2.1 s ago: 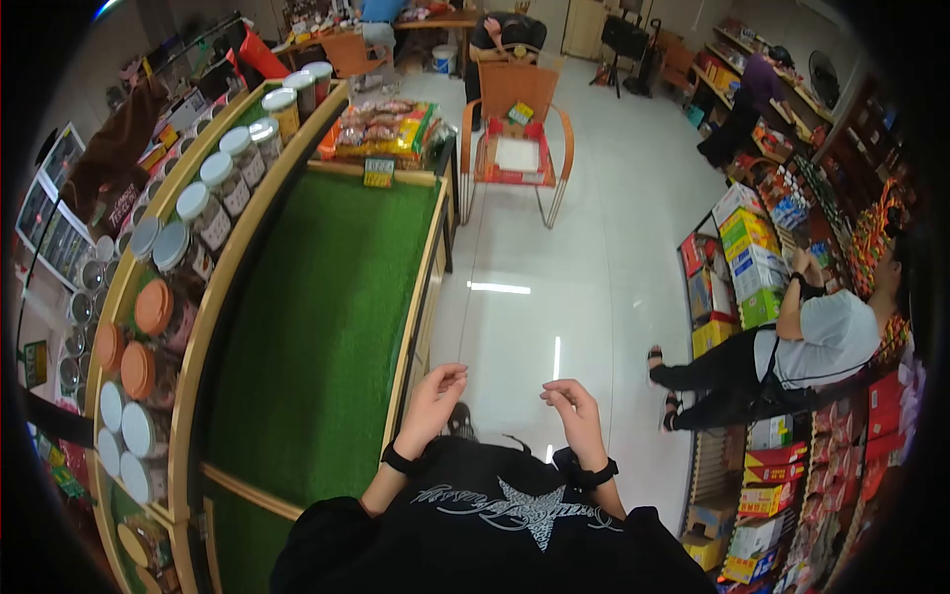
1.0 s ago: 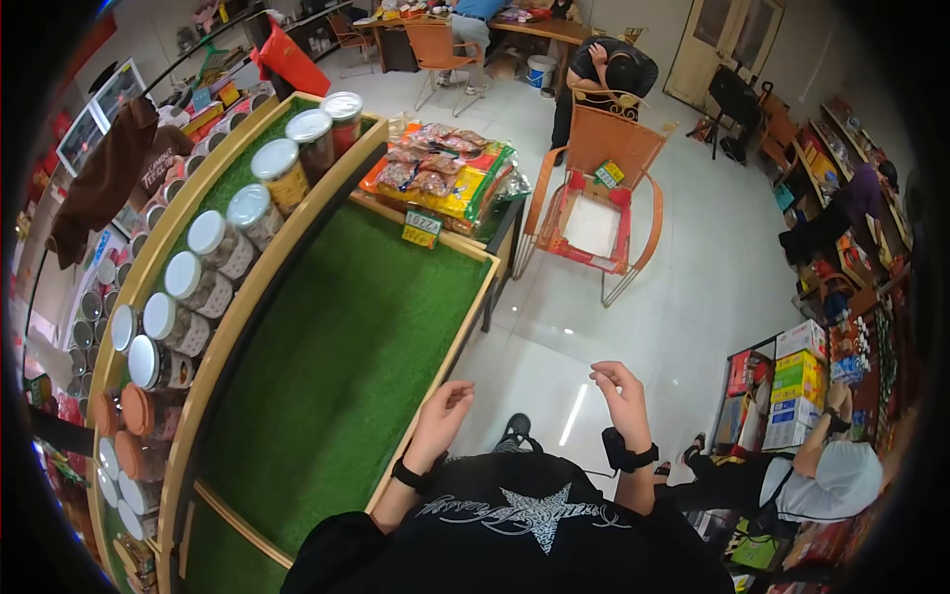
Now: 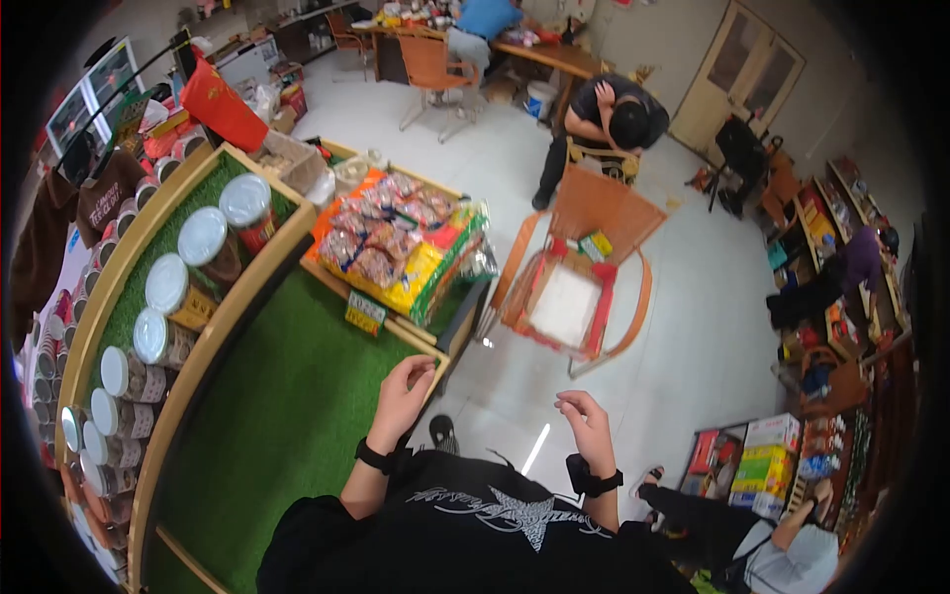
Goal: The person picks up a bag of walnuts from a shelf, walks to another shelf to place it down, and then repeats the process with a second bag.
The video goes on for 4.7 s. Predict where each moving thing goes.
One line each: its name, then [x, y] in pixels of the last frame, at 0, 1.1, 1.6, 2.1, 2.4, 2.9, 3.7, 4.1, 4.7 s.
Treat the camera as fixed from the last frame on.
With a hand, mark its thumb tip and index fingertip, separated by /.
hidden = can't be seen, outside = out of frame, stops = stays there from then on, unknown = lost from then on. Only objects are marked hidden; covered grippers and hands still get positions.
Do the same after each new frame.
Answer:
pink and blue walnut bag: [417, 212] [417, 212] [419, 215] [439, 228] [435, 261] [460, 352] [567, 538] [524, 588] outside
left hand: [431, 371]/[431, 358] [418, 260]/[414, 258] [446, 242]/[444, 246] [445, 226]/[435, 228] [426, 251]/[425, 255] [472, 352]/[473, 366] [570, 555]/[573, 533] outside/[525, 586] outside
right hand: [566, 404]/[561, 397] [452, 219]/[443, 220] [448, 216]/[432, 226] [482, 231]/[474, 245] [461, 243]/[449, 249] [481, 346]/[469, 352] [590, 535]/[570, 544] [538, 583]/[517, 576] outside

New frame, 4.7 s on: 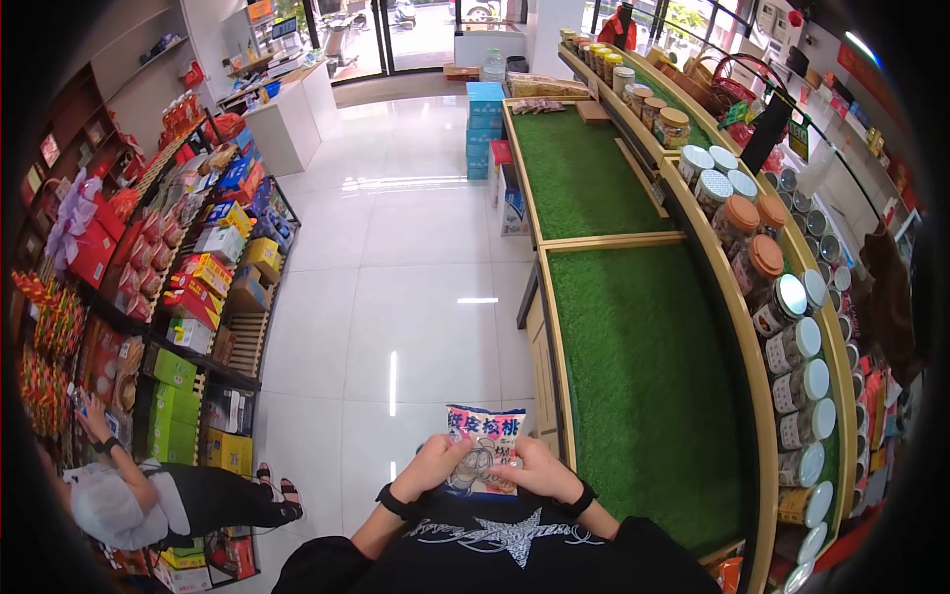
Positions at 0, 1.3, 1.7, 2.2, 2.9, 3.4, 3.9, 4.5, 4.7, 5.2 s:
pink and blue walnut bag: [484, 448] [395, 264] [416, 195] [470, 160] [456, 119] [428, 108] [425, 95] [460, 73] [467, 74] [475, 66]
left hand: [470, 439]/[479, 452] [392, 273]/[394, 290] [408, 215]/[414, 218] [466, 177]/[467, 180] [450, 131]/[452, 133] [421, 120]/[424, 123] [420, 110]/[423, 111] [452, 82]/[452, 83] [459, 82]/[460, 84] [465, 72]/[468, 73]
right hand: [489, 468]/[491, 454] [395, 273]/[405, 278] [418, 201]/[423, 208] [473, 167]/[473, 169] [454, 129]/[453, 131] [426, 116]/[426, 121] [425, 98]/[425, 103] [460, 78]/[461, 83] [468, 78]/[470, 83] [476, 71]/[480, 73]

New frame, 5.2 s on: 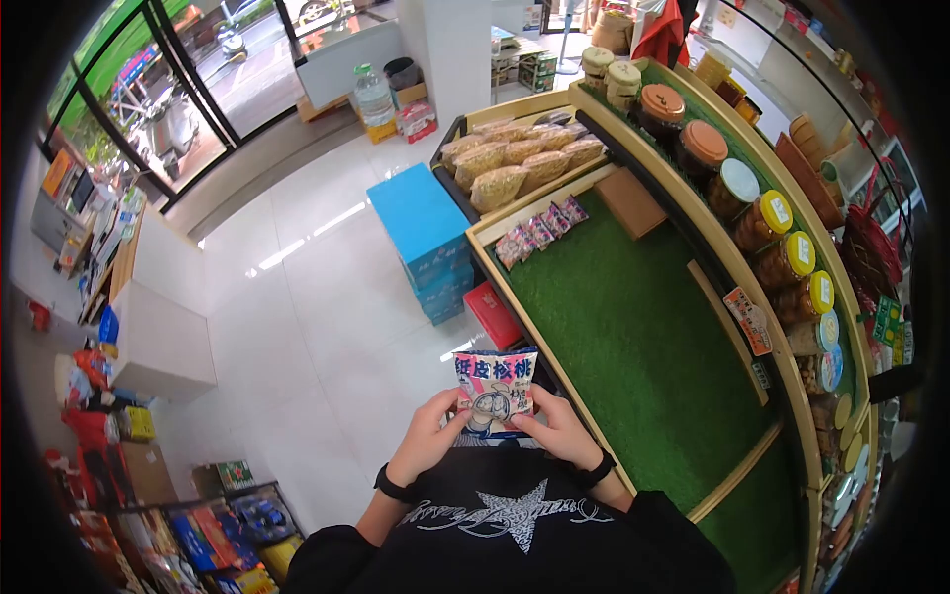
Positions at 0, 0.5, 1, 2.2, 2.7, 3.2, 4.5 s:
pink and blue walnut bag: [494, 392] [514, 337] [565, 281] [553, 237] [590, 239] stops
left hand: [470, 415]/[470, 396] [481, 346]/[486, 330] [534, 294]/[540, 273] [529, 240]/[541, 233] [576, 243]/[575, 245] [586, 243]/[577, 241] [546, 304]/[551, 314]
right hand: [514, 421]/[512, 396] [521, 370]/[527, 357] [578, 309]/[589, 293] [545, 253]/[561, 257] [593, 245]/[594, 246] [597, 248]/[598, 251] [557, 387]/[563, 386]

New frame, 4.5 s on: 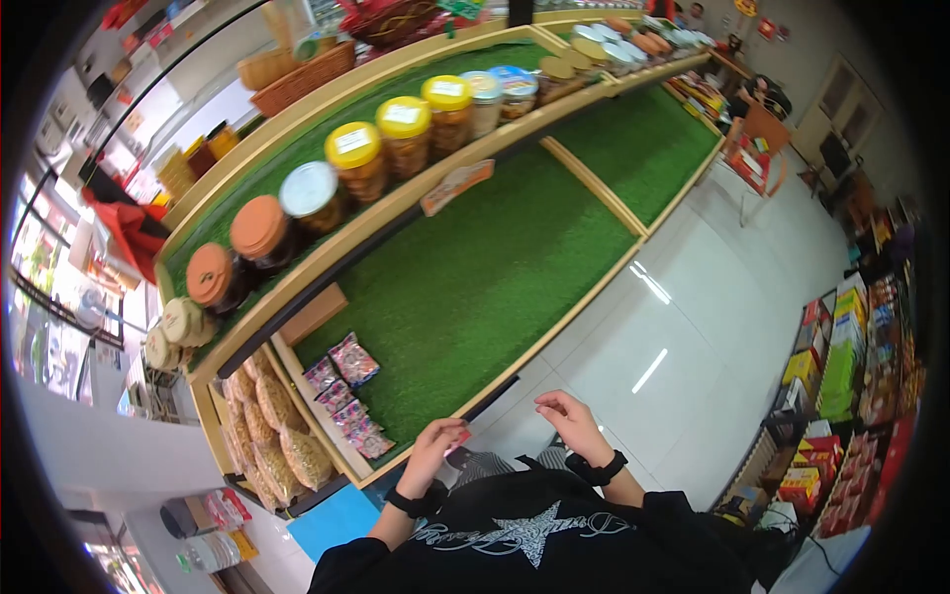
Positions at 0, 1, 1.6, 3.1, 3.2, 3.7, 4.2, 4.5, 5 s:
left hand: [454, 431]/[461, 421] [684, 348]/[684, 341] [693, 247]/[693, 245] [754, 202]/[752, 200] [754, 196]/[752, 194] [746, 155]/[745, 155] [742, 152]/[740, 152] [758, 146]/[756, 146] [769, 150]/[767, 150]
right hand: [542, 411]/[538, 402] [724, 390]/[720, 387] [736, 281]/[731, 280] [778, 229]/[775, 229] [778, 223]/[775, 222] [771, 173]/[768, 173] [762, 161]/[760, 161] [776, 155]/[774, 155] [784, 162]/[782, 161]

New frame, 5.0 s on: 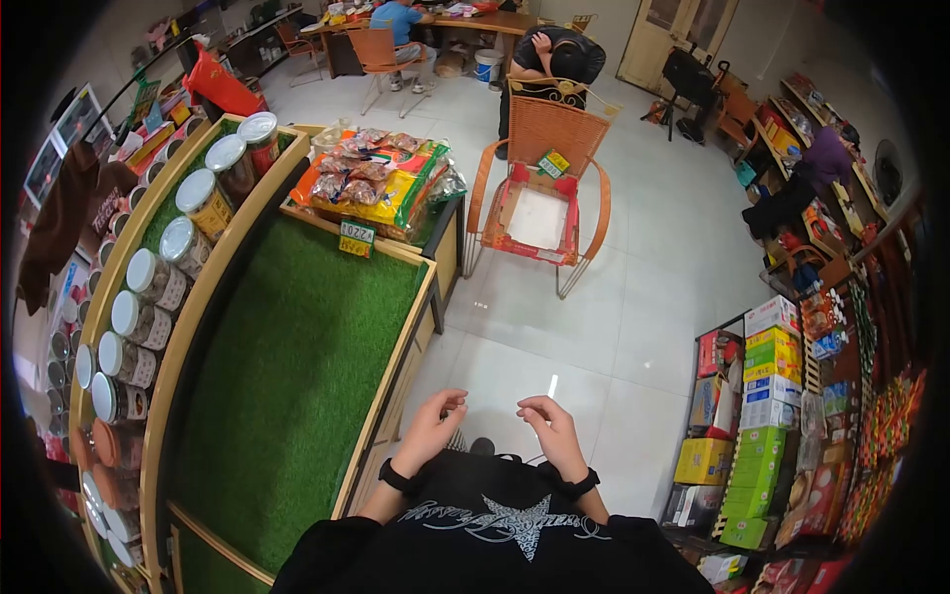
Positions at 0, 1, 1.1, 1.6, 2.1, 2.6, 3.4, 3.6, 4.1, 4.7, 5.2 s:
pink and blue walnut bag: [401, 143] [401, 143] [401, 143] [401, 143] [401, 143] [372, 131] [430, 257] [465, 306] [500, 387] [393, 475] [375, 505]
left hand: [464, 411]/[464, 396] [365, 240]/[363, 236] [364, 232]/[361, 229] [399, 148]/[396, 149] [384, 113]/[385, 125] [376, 122]/[377, 128] [439, 230]/[413, 246] [488, 290]/[459, 311] [530, 385]/[515, 389] [402, 486]/[398, 484] [377, 528]/[377, 515]
right hand: [527, 411]/[521, 406] [424, 214]/[420, 215] [416, 199]/[413, 201] [416, 123]/[412, 125] [390, 120]/[389, 129] [386, 116]/[381, 123] [448, 225]/[448, 234] [480, 285]/[467, 296] [517, 377]/[502, 389] [388, 475]/[385, 481] [367, 511]/[366, 505]

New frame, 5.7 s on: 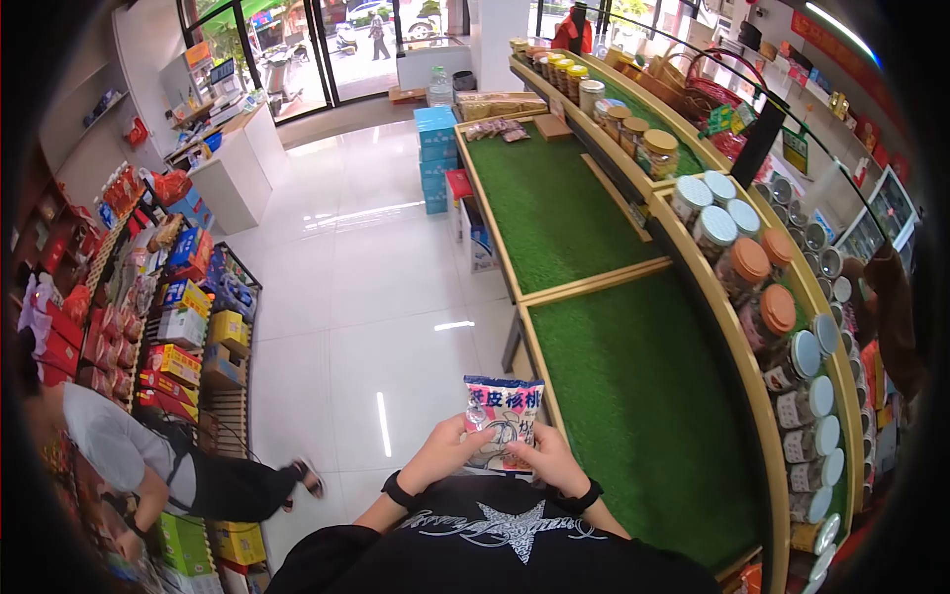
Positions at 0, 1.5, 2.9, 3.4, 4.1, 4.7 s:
pink and blue walnut bag: [500, 423] [444, 211] [374, 138] [423, 101] [474, 98] [478, 102]
left hand: [489, 428]/[494, 423] [442, 232]/[441, 240] [374, 155]/[373, 156] [419, 113]/[418, 113] [469, 104]/[470, 109] [469, 107]/[473, 111]
right hand: [506, 446]/[503, 435] [449, 231]/[450, 234] [377, 146]/[377, 148] [425, 109]/[424, 109] [472, 107]/[472, 112] [477, 110]/[484, 115]

